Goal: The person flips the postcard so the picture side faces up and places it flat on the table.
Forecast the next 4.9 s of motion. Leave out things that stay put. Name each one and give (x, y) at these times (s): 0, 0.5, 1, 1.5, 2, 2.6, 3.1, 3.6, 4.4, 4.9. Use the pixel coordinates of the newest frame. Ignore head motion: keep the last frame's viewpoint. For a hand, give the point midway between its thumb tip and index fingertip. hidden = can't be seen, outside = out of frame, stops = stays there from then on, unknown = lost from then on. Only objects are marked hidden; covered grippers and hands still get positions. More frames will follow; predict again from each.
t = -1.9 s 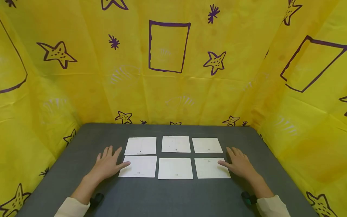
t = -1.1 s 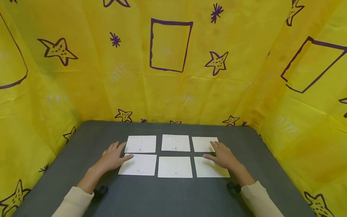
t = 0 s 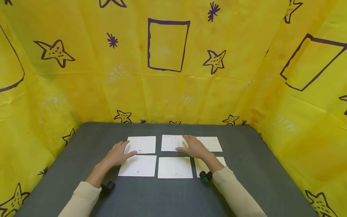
left hand: (129, 148) (129, 147) (129, 146) (129, 147) (130, 147) (129, 147) (124, 147) (124, 146) (126, 141) (124, 137)
right hand: (178, 143) (166, 144) (157, 145) (151, 147) (149, 148) (150, 146) (154, 145) (156, 143) (158, 138) (157, 138)

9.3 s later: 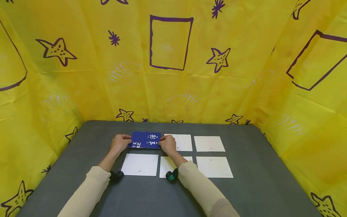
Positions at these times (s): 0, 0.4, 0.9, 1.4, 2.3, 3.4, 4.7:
left hand: (127, 141) (127, 141) (127, 142) (127, 141) (144, 138) (163, 143) (163, 141)
right hand: (157, 142) (157, 143) (157, 143) (159, 142) (178, 139) (187, 142) (190, 142)

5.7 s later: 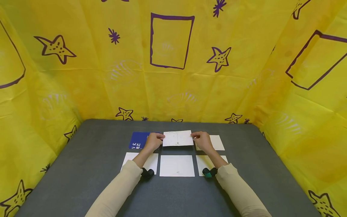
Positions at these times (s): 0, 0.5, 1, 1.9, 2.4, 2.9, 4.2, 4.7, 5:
left hand: (161, 141) (162, 139) (163, 137) (163, 134) (162, 132) (162, 133) (162, 134) stops

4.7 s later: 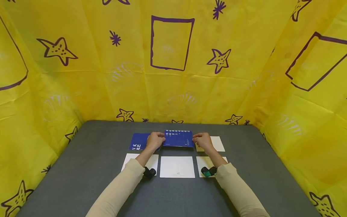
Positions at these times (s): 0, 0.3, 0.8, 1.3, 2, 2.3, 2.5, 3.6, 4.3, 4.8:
left hand: (162, 138) (163, 138) (163, 139) (162, 140) (163, 142) (163, 142) (163, 142) (180, 142) (194, 148) (197, 150)
right hand: (191, 140) (191, 140) (191, 141) (191, 141) (190, 143) (190, 143) (191, 143) (201, 138) (216, 143) (218, 145)

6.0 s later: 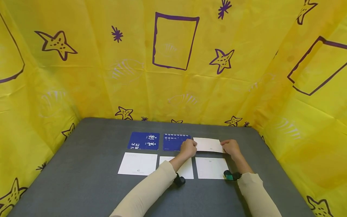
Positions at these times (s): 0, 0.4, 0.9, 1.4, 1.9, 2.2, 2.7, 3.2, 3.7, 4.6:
left hand: (194, 147) (194, 147) (195, 145) (197, 143) (196, 141) (196, 140) (196, 140) (195, 139) stops
right hand: (221, 148) (222, 148) (222, 147) (224, 145) (224, 142) (225, 141) (224, 142) stops

